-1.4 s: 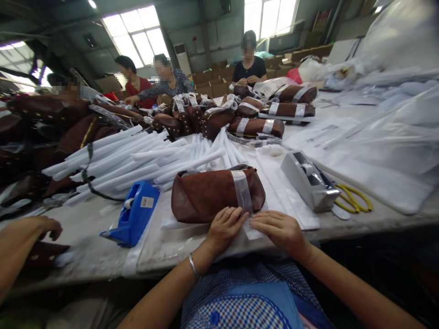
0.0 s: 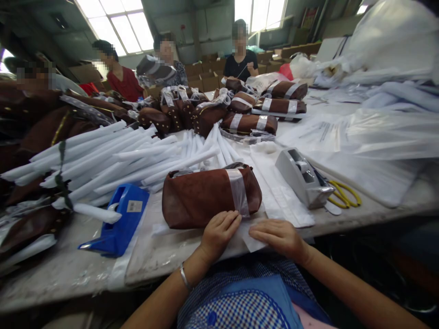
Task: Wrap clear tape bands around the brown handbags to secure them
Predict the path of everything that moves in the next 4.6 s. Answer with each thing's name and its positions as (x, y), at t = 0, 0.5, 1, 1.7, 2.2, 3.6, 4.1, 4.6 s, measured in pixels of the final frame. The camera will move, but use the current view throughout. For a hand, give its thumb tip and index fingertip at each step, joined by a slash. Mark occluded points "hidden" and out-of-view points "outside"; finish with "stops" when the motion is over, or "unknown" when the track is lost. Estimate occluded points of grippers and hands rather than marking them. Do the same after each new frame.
brown leather handbag: (211, 196) (211, 196) (211, 196) (209, 198) (207, 198) (200, 200) stops
left hand: (234, 224)/(241, 217) (234, 224)/(242, 217) (233, 225)/(242, 218) (238, 212)/(236, 200) (237, 208)/(232, 191) (234, 206)/(241, 196) stops
right hand: (260, 236)/(249, 232) (257, 238)/(245, 235) (256, 221)/(246, 218) (246, 209)/(244, 209) (243, 198)/(248, 205) (316, 182)/(316, 175) (330, 176)/(328, 177) (332, 204)/(327, 205)

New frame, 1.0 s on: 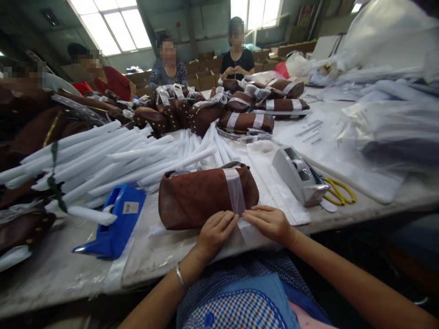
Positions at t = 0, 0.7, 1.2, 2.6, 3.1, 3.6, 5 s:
brown leather handbag: (209, 196) (207, 197) (206, 197) (201, 200) (198, 201) (199, 200) (203, 198)
translucent plastic band: (235, 193) (236, 185) (236, 185) (242, 186) (237, 184) (239, 182) (231, 187)
left hand: (230, 225)/(239, 217) (235, 212)/(233, 200) (234, 207)/(229, 190) (232, 206)/(238, 196) (229, 206)/(238, 196) (233, 205)/(238, 193) (233, 202)/(230, 184)
right hand: (253, 220)/(243, 218) (243, 208)/(242, 208) (240, 197)/(245, 204) (312, 180)/(312, 173) (326, 174)/(323, 175) (328, 202)/(323, 203) (232, 187)/(239, 178)

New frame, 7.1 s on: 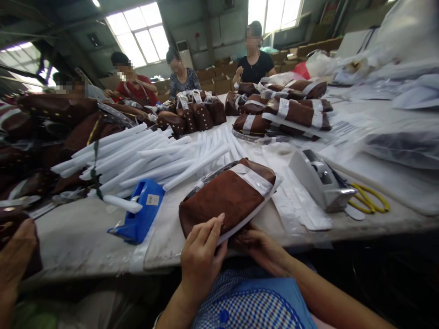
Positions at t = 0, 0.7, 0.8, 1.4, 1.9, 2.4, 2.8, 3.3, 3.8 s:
brown leather handbag: (226, 200) (226, 204) (223, 202) (215, 191) (212, 188) (208, 185) (195, 184) (229, 196) (239, 214)
translucent plastic band: hidden hidden hidden (277, 189) (263, 197) (248, 217) (228, 197) (228, 250) (207, 180)
left hand: (221, 236)/(224, 216) (215, 249)/(222, 229) (218, 251)/(220, 229) (201, 228)/(200, 210) (199, 225)/(195, 207) (193, 221)/(185, 206) (182, 223)/(166, 210) (210, 243)/(221, 236) (227, 258)/(238, 250)
right hand: (244, 240)/(238, 226) (232, 223)/(225, 222) (230, 222)/(222, 220) (284, 211)/(280, 201) (269, 228)/(261, 227) (233, 235)/(234, 206) (221, 223)/(221, 202) (246, 263)/(230, 250) (226, 179)/(216, 190)

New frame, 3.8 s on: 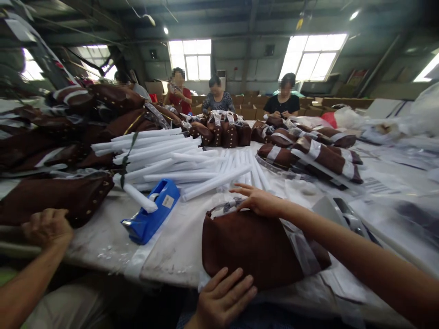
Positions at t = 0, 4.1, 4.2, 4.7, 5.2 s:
brown leather handbag: (261, 247) (255, 240) (255, 240) (257, 240) (257, 243)
translucent plastic band: (230, 198) (234, 200) (233, 200) (232, 192) (220, 202)
left hand: (242, 296)/(256, 291) (239, 284)/(253, 279) (239, 285)/(253, 278) (239, 285)/(251, 280) (239, 290)/(252, 286)
right hand: (249, 203)/(237, 212) (234, 192)/(242, 199) (232, 196)/(243, 206) (230, 205)/(237, 209) (223, 205)/(220, 204)

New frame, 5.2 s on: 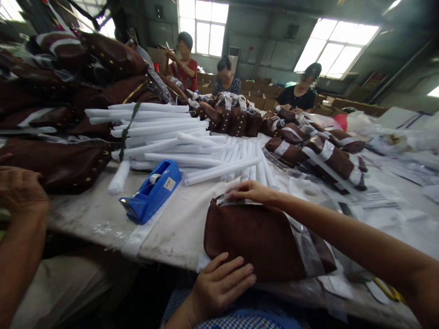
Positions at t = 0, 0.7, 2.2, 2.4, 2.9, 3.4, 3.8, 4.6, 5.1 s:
brown leather handbag: (264, 239) (269, 229) (264, 226) (265, 226) (265, 227) (272, 229) (277, 230) (276, 225) (276, 223)
translucent plastic band: (228, 193) (248, 220) (247, 223) (256, 219) (272, 227) (267, 219) (259, 227) (250, 222) (250, 221)
left hand: (241, 282)/(255, 280) (239, 264)/(254, 260) (239, 263)/(253, 259) (240, 266)/(253, 259) (241, 265)/(255, 260) (238, 262)/(255, 259) (242, 265)/(258, 262) (236, 257)/(249, 251) (236, 258)/(254, 250)
right hand: (232, 197)/(226, 194) (256, 227)/(246, 228) (231, 198)/(230, 204) (238, 194)/(243, 204) (250, 208)/(241, 197) (283, 235)/(268, 229) (270, 253)/(260, 248) (264, 264)/(253, 255) (265, 274)/(256, 268)

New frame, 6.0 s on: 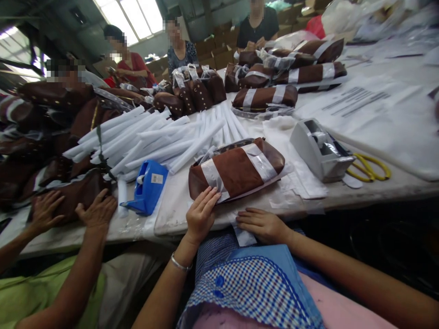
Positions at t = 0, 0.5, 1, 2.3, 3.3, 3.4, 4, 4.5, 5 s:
right hand: (251, 229)/(240, 228) (243, 218)/(240, 208) (239, 224)/(237, 226) (209, 159)/(216, 162) (231, 208)/(218, 194) (235, 202)/(221, 199) (229, 201)/(226, 202) (234, 210)/(226, 210) (259, 222)/(242, 220)

